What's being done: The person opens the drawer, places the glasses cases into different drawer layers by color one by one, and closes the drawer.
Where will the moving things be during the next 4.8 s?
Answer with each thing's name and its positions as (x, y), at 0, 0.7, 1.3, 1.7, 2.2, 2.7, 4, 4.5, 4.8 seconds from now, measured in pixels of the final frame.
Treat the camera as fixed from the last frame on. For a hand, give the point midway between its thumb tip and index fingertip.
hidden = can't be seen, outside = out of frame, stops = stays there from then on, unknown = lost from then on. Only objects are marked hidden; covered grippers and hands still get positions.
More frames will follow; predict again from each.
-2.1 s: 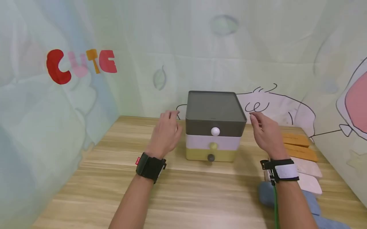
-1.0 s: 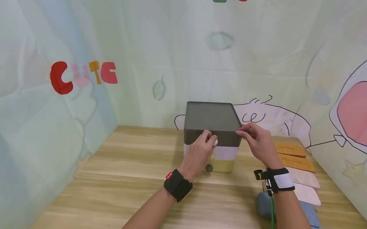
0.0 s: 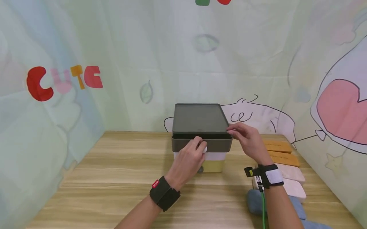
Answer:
dark gray drawer with white knob: (202, 142) (202, 144) (203, 146) (203, 148) (203, 150) (204, 151) (205, 158) stops
left hand: (198, 148) (198, 151) (199, 157) (199, 161) (200, 165) (200, 168) (205, 179) (206, 185) (206, 186)

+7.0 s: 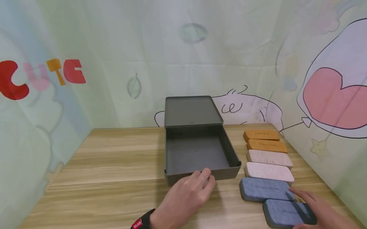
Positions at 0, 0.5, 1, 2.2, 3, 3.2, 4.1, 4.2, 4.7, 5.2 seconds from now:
blue glasses case: (290, 213) (290, 213) (291, 214) (291, 190) (270, 160) (264, 153) (236, 138) (231, 137) (216, 134) (202, 135)

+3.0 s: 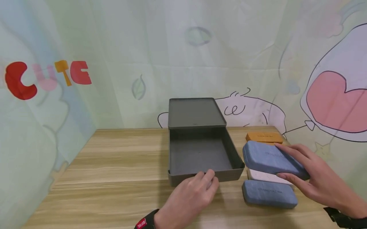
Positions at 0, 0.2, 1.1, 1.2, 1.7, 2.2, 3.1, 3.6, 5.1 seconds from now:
blue glasses case: (275, 160) (269, 154) (242, 139) (237, 138) (220, 135) (206, 135) (199, 143) (200, 144) (201, 141)
right hand: (268, 159) (262, 154) (238, 140) (233, 139) (215, 134) (201, 135) (193, 143) stops

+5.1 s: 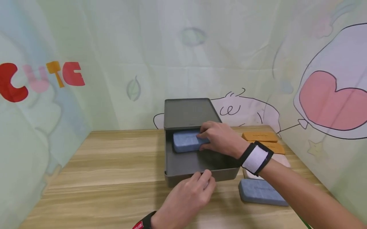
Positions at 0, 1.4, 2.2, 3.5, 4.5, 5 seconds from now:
blue glasses case: (265, 192) (265, 192) (265, 192) (264, 191) (268, 187) (271, 174)
right hand: (192, 143) (192, 139) (239, 151) (257, 193) (258, 188) (263, 176)

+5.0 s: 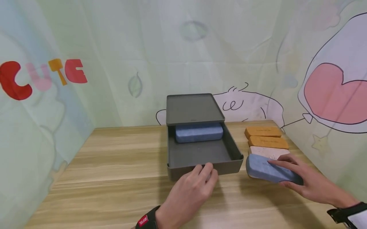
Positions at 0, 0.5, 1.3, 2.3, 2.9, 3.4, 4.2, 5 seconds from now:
blue glasses case: (275, 170) (276, 162) (272, 145) (230, 131) (204, 137) (202, 142) (202, 146) (201, 147)
right hand: (266, 172) (267, 164) (266, 147) (226, 135) (200, 140) (196, 146) stops

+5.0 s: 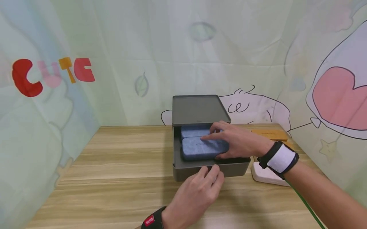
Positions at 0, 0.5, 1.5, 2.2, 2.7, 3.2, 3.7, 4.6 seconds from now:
left hand: (210, 177) (210, 177) (210, 177) (210, 175) (210, 175) (209, 172) (208, 171) (207, 164)
right hand: (202, 149) (206, 135) (219, 121) stops

